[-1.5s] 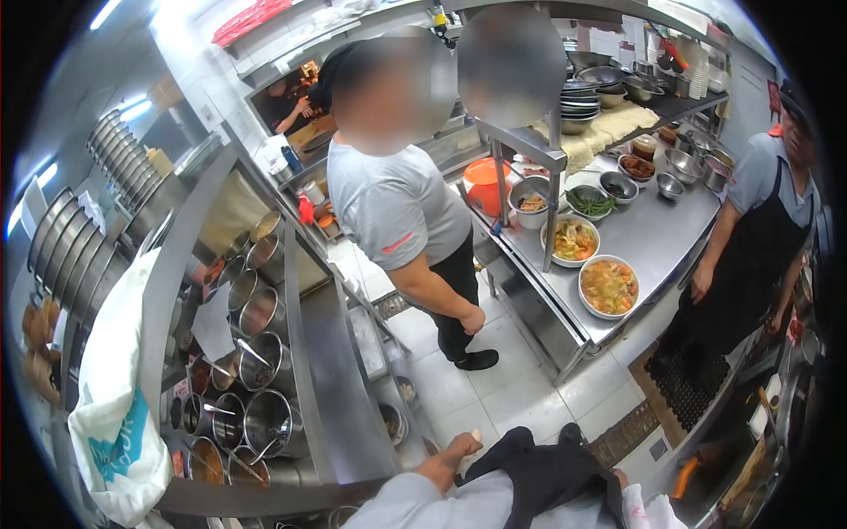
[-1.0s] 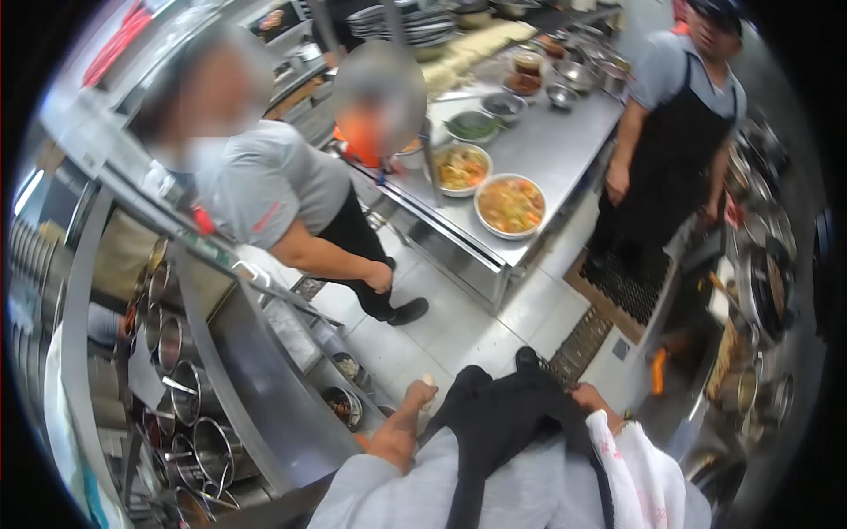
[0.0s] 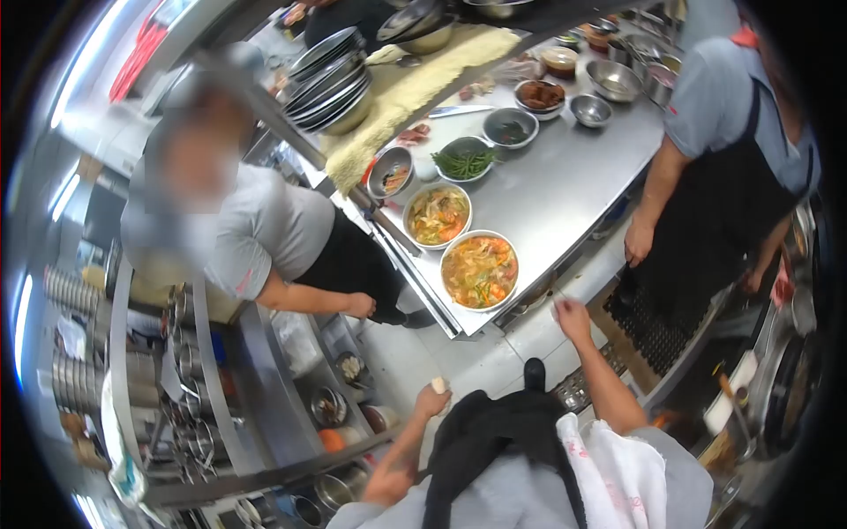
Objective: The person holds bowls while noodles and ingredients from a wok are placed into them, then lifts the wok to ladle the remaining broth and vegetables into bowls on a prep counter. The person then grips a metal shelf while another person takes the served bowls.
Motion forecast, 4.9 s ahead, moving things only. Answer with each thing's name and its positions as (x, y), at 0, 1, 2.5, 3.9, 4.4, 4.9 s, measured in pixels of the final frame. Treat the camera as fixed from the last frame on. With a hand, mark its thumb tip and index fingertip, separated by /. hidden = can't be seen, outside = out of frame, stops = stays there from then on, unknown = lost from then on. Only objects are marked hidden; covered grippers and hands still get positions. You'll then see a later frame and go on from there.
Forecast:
small beige folded cloth: (438, 385) (423, 438) (416, 432) stops
left hand: (450, 390)/(441, 388) (432, 435)/(430, 441) (428, 434)/(422, 440) stops
right hand: (557, 300)/(558, 307) (503, 208)/(507, 214) (542, 240)/(541, 245) (527, 278)/(532, 260) stops

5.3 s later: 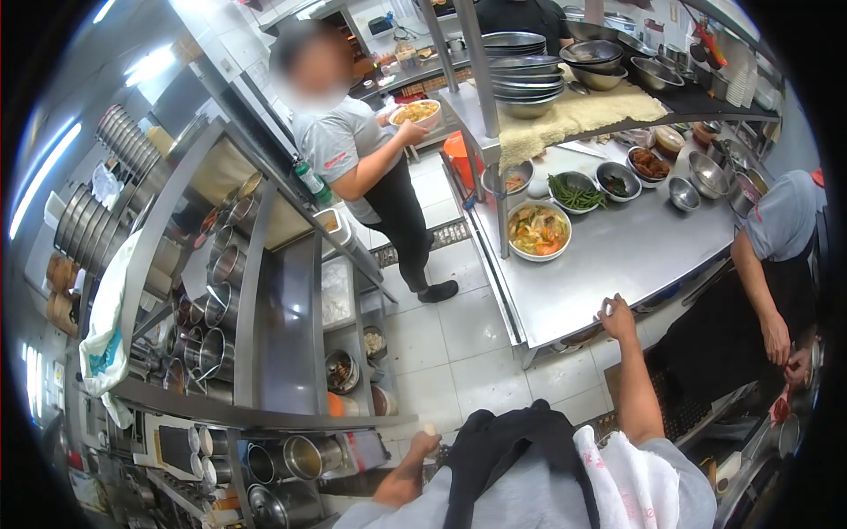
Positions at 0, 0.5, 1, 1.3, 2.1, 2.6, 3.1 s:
small beige folded cloth: (429, 428) (432, 431) (432, 429) (429, 431) (230, 264) (149, 142) (192, 160)
left hand: (441, 435)/(431, 438) (443, 435)/(433, 439) (444, 435)/(434, 438) (443, 435)/(432, 439) (230, 264)/(235, 253) (159, 141)/(155, 153) (196, 173)/(185, 170)

